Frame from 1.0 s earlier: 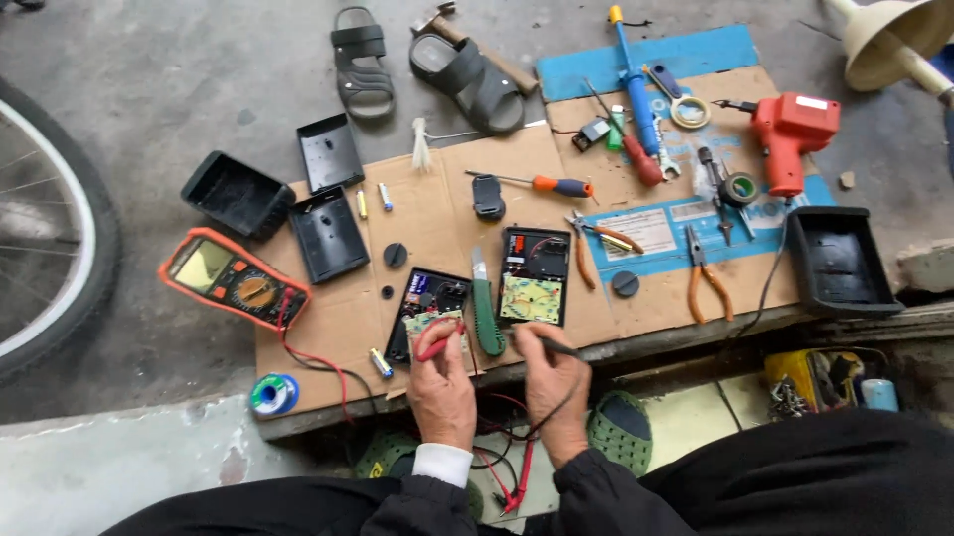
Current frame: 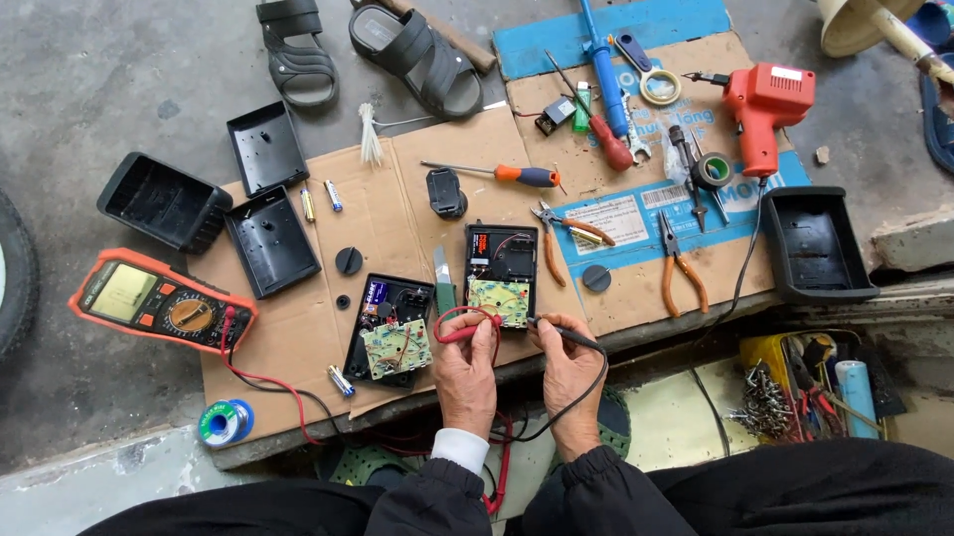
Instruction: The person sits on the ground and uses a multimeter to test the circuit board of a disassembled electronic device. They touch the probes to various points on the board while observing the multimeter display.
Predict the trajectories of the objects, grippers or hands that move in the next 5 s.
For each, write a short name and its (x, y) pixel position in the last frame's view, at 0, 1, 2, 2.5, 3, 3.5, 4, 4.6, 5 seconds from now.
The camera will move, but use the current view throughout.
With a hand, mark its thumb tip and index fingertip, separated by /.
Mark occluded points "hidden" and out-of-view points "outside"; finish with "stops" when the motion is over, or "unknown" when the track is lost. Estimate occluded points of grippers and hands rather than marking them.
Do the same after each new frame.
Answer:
red multimeter probe: (468, 331) (467, 328) (466, 331) (467, 330) (466, 333) (466, 333) (223, 379) hidden hidden
black multimeter probe: (566, 333) (565, 333) (557, 334) (557, 334) (558, 335) (560, 336) (450, 370) (413, 370) (421, 364)
left hand: (483, 326)/(482, 321) (480, 323)/(481, 320) (475, 323)/(478, 324) (476, 325)/(476, 328) (475, 326)/(476, 325) (476, 327)/(477, 325) (236, 374)/(245, 366) (169, 325)/(215, 326) (176, 326)/(209, 317)
right hand: (545, 323)/(541, 320) (542, 322)/(537, 321) (540, 320)/(540, 325) (539, 322)/(540, 326) (540, 323)/(540, 328) (540, 323)/(541, 327) (422, 361)/(415, 355) (384, 359)/(382, 366) (388, 353)/(392, 362)

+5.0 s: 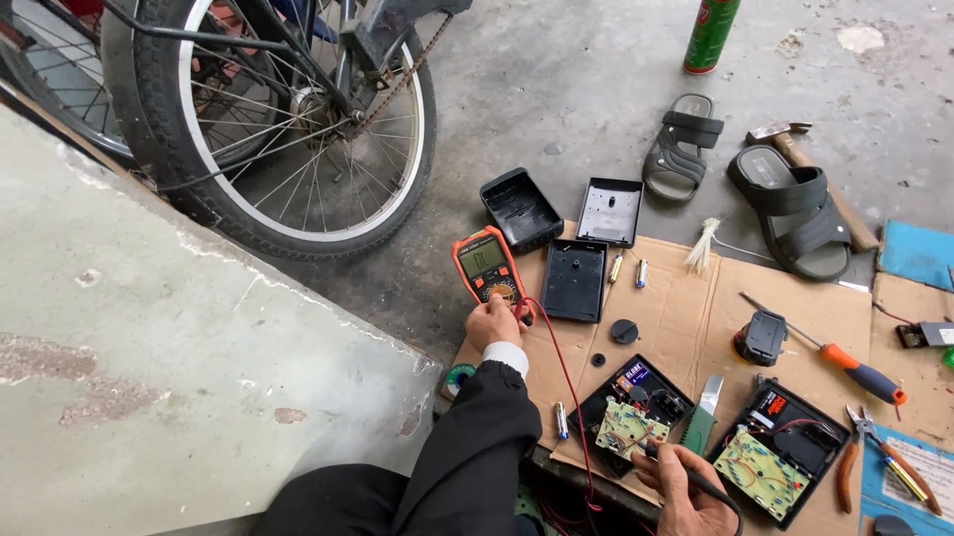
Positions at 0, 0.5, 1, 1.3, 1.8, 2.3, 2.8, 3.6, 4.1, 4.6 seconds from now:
red multimeter probe: hidden hidden hidden (647, 418) (701, 454) (725, 464) (725, 469) (720, 466) stops
black multimeter probe: (689, 473) (753, 494) outside outside outside outside outside outside stops
left hand: (494, 297)/(513, 305) (537, 322)/(549, 313) (760, 498)/(767, 459) (680, 430)/(670, 436) (744, 478)/(733, 458) (758, 481)/(754, 476) (760, 487)/(756, 483) (752, 482)/(744, 477) stops
right hand: (665, 440)/(655, 449) (724, 460)/(715, 458) (834, 524)/(836, 529) (822, 535)/(827, 532) outside outside/(813, 532) (813, 533)/(808, 528) (800, 522)/(797, 521) stops

